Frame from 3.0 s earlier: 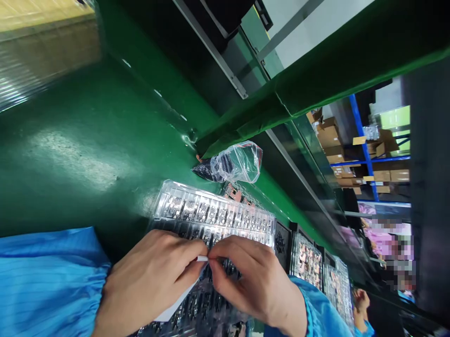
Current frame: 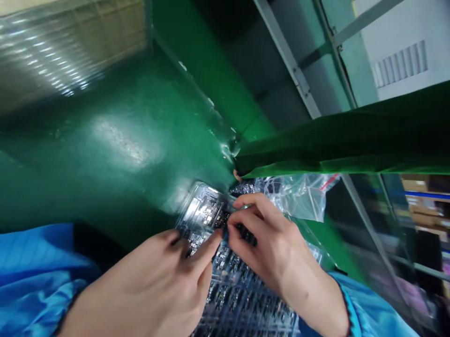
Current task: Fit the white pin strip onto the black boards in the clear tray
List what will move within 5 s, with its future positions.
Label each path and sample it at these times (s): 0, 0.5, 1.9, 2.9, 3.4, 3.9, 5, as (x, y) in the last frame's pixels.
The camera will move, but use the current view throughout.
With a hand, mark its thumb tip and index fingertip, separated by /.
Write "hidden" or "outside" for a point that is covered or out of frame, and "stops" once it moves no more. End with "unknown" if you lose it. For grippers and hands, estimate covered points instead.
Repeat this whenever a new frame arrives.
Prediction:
left hand: (189, 280)/(202, 266) (193, 275)/(208, 254) (200, 269)/(212, 248) unknown
right hand: (237, 224)/(231, 227) (229, 219)/(225, 222) (228, 219)/(224, 223) (225, 219)/(225, 223) (224, 220)/(224, 224) (233, 221)/(231, 227) outside

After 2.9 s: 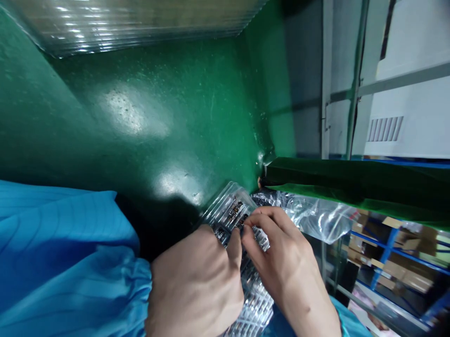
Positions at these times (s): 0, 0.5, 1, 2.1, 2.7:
right hand: (249, 223)/(245, 226) (245, 224)/(243, 227) (251, 226)/(250, 232) outside outside

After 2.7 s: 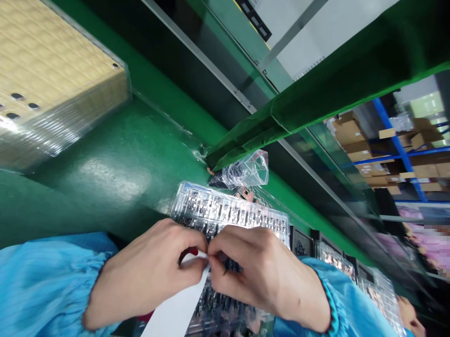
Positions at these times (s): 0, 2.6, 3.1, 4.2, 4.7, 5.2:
red label sheet with white backing: (179, 301) hidden hidden hidden hidden (196, 250)
left hand: (197, 255)/(191, 274) (170, 248)/(182, 257) (172, 246)/(181, 247) unknown
right hand: (220, 256)/(212, 261) (217, 204)/(222, 207) (197, 208)/(193, 200) (203, 208)/(203, 201) (200, 211)/(204, 209) (212, 195)/(205, 187)

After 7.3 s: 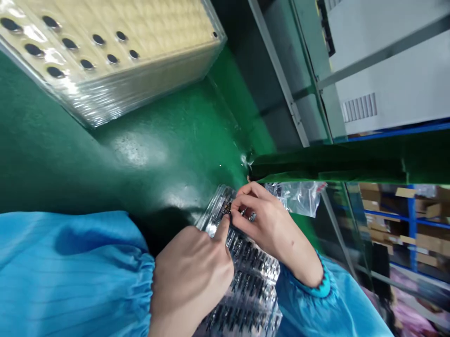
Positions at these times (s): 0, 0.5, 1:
left hand: (207, 254)/(207, 268) (211, 250)/(218, 255) (220, 252)/(228, 243)

